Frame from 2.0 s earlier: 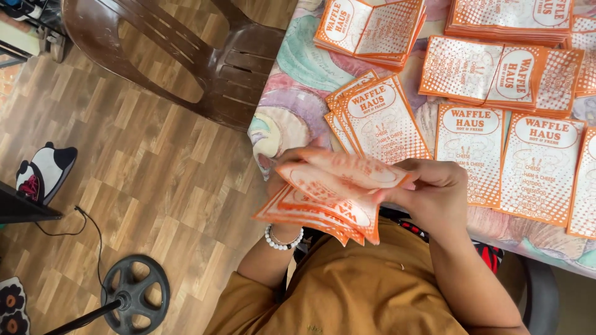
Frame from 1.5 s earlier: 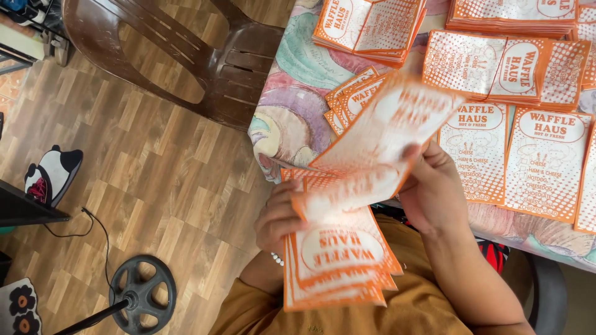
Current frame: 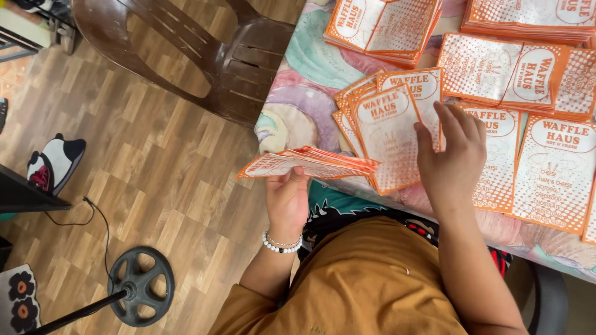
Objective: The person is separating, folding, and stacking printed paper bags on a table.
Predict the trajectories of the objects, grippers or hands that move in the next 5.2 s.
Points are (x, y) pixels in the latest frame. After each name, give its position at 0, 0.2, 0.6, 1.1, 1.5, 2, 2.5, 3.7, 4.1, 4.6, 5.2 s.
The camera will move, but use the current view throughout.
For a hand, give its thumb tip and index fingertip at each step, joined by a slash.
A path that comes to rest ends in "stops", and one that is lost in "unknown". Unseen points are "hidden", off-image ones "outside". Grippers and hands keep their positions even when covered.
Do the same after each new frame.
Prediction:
handful of orange Waffle Haus paper bags: (307, 164) (313, 164) (313, 158) (314, 151) (323, 158) (318, 163) (337, 186) (315, 209) (318, 175) (323, 164) (317, 164)
orange Waffle Haus paper bag: hidden hidden (366, 124) (398, 121) (398, 121) (398, 121) hidden hidden hidden hidden hidden
orange Waffle Haus paper bag: hidden hidden hidden hidden hidden (363, 150) (402, 109) (415, 118) (407, 123) hidden hidden
left hand: (302, 164)/(288, 146) (308, 164)/(296, 147) (305, 157)/(301, 139) (310, 149)/(301, 131) (316, 158)/(303, 139) (317, 164)/(303, 145) (322, 191)/(330, 201) (291, 204)/(283, 192) (312, 174)/(301, 154) (317, 164)/(308, 147) (314, 159)/(307, 152)
right hand: (423, 122)/(437, 102) (358, 172)/(360, 155) (404, 133)/(414, 118) (369, 162)/(371, 138) (377, 161)/(385, 151) (381, 162)/(395, 155) (449, 132)/(456, 135) (436, 128)/(463, 90) (373, 182)/(371, 175) (374, 170)/(377, 142) (396, 145)/(404, 148)

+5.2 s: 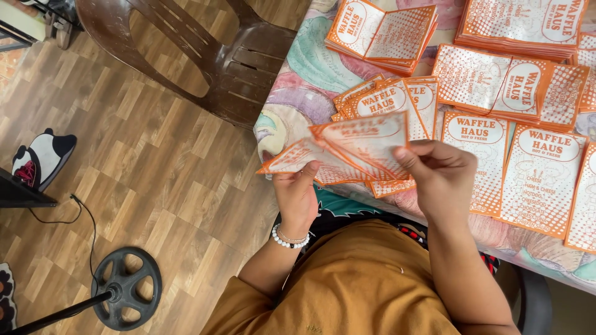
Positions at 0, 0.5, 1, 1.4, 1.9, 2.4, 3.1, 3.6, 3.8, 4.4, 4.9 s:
handful of orange Waffle Haus paper bags: (317, 163) (309, 186) (328, 168) (336, 166) (332, 166) (344, 178) (357, 180) (327, 283) (341, 277) (337, 203) (338, 206)
orange Waffle Haus paper bag: (365, 144) (387, 132) hidden hidden hidden hidden hidden hidden hidden hidden hidden
orange Waffle Haus paper bag: hidden hidden hidden hidden hidden hidden (430, 131) (380, 138) stops
orange Waffle Haus paper bag: hidden hidden hidden hidden hidden hidden hidden (402, 245) (403, 243) (436, 203) (438, 204)
left hand: (314, 158)/(308, 151) (299, 179)/(294, 179) (321, 166)/(307, 155) (334, 162)/(325, 154) (330, 166)/(320, 154) (338, 173)/(333, 162) (341, 181)/(342, 164) (322, 263)/(333, 260) (336, 256)/(350, 244) (323, 202)/(327, 196) (319, 208)/(324, 205)
right hand: (394, 146)/(402, 150) (408, 126)/(416, 129) (404, 124)/(424, 108) (373, 162)/(380, 148) (377, 166)/(396, 150) (396, 172)/(412, 158) (424, 157)/(424, 162) (479, 295)/(448, 177) (421, 281)/(385, 183) (439, 207)/(463, 177) (441, 206)/(474, 177)

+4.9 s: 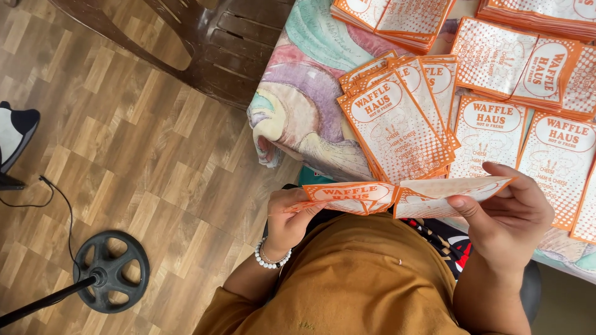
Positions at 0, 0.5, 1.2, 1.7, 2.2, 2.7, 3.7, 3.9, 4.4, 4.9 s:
handful of orange Waffle Haus paper bags: (343, 198) (343, 205) (343, 215) (352, 211) (355, 210) (357, 205) (379, 195) (359, 169) (348, 155) (366, 161)
orange Waffle Haus paper bag: (449, 195) (453, 200) (463, 208) (442, 215) (449, 213) (453, 212) (417, 177) (389, 132) (403, 108) (403, 108)
left hand: (322, 201)/(327, 197) (325, 208)/(328, 201) (332, 218)/(332, 212) (342, 208)/(347, 194) (346, 209)/(350, 192) (351, 205)/(356, 189) (383, 194)/(383, 164) (357, 162)/(349, 137) (344, 153)/(331, 127) (350, 159)/(344, 147)
right hand: (453, 198)/(490, 168) (457, 204)/(496, 172) (470, 209)/(508, 175) (447, 226)/(457, 187) (457, 206)/(463, 209) (462, 197)/(473, 193) (409, 158)/(433, 109) (417, 186)/(432, 135) (412, 165)/(416, 134) (425, 166)/(441, 150)

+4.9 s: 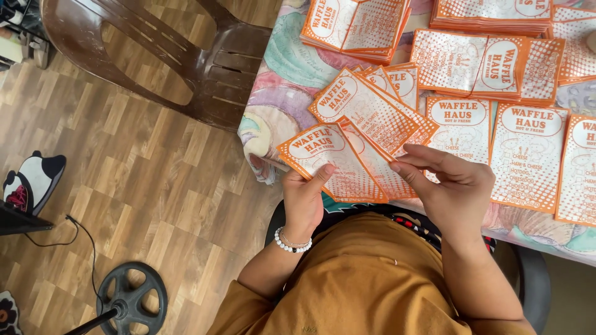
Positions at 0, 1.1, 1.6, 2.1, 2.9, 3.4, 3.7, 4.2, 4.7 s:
handful of orange Waffle Haus paper bags: (345, 166) (303, 167) (302, 164) (307, 160) (304, 149) hidden hidden hidden hidden
stack of orange Waffle Haus paper bags: (377, 116) (377, 116) (377, 116) (377, 116) (377, 116) (368, 125) (367, 126) (365, 127) (380, 107)
orange Waffle Haus paper bag: (380, 166) (383, 128) (374, 114) hidden hidden hidden hidden hidden hidden
orange Waffle Haus paper bag: hidden hidden (339, 153) (378, 122) hidden hidden hidden hidden hidden
left hand: (331, 166)/(326, 156) (290, 166)/(284, 145) (303, 163)/(295, 146) (299, 162)/(291, 134) (306, 154)/(302, 144) (358, 164)/(316, 132) (356, 158)/(318, 127) (344, 150)/(313, 122) (356, 135)/(343, 85)
right hand: (395, 164)/(407, 148) (415, 122)/(428, 99) (356, 153)/(360, 131) (376, 137)/(388, 113) (398, 114)/(421, 85) (373, 128)/(419, 86) (373, 128)/(410, 75) (373, 131)/(393, 72) (385, 135)/(398, 93)

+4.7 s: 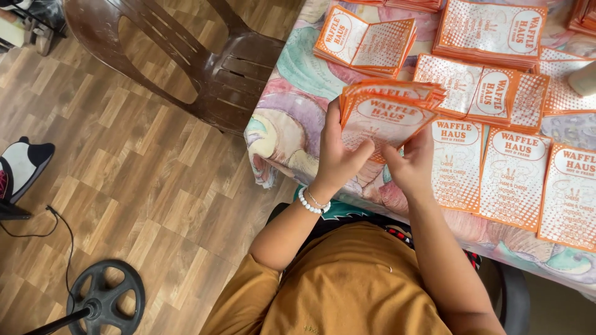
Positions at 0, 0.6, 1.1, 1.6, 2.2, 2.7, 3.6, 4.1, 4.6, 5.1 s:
stack of orange Waffle Haus paper bags: (386, 116) (383, 131) (384, 131) (370, 122) (359, 136) (352, 130) (345, 123) (356, 132) (358, 129) (349, 89)
left hand: (361, 142)/(353, 94) (361, 150)/(356, 116) (360, 145)/(358, 128) (364, 144)/(356, 125) (325, 162)/(333, 126) (328, 159)/(337, 123) (353, 153)/(353, 101) (347, 166)/(353, 110) (348, 164)/(356, 109) (346, 124)/(296, 59)
right hand: (386, 146)/(402, 107) (387, 162)/(399, 119) (386, 158)/(393, 125) (399, 138)/(392, 122) (362, 123)/(359, 109) (364, 172)/(367, 109) (348, 134)/(354, 102) (365, 141)/(365, 111) (362, 133)/(367, 117) (359, 112)/(365, 108)

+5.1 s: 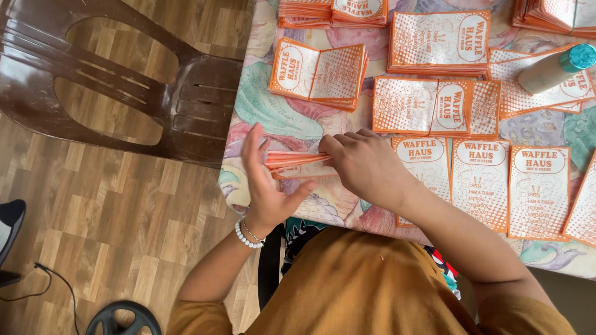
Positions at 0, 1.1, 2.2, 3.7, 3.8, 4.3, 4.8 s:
stack of orange Waffle Haus paper bags: (312, 163) (339, 150) (332, 169) (472, 31) (484, 14) (462, 10) (451, 23)
left hand: (317, 184)/(254, 131) (281, 146)/(294, 146) (350, 206)/(337, 149) (424, 18)/(427, 3) outside (410, 1)/outside (423, 17)/outside
right hand: (328, 160)/(333, 155) (370, 156)/(371, 141) (365, 166)/(358, 132) (518, 29)/(529, 15) (532, 12)/(543, 10) (518, 1)/(518, 1) (497, 17)/(501, 12)

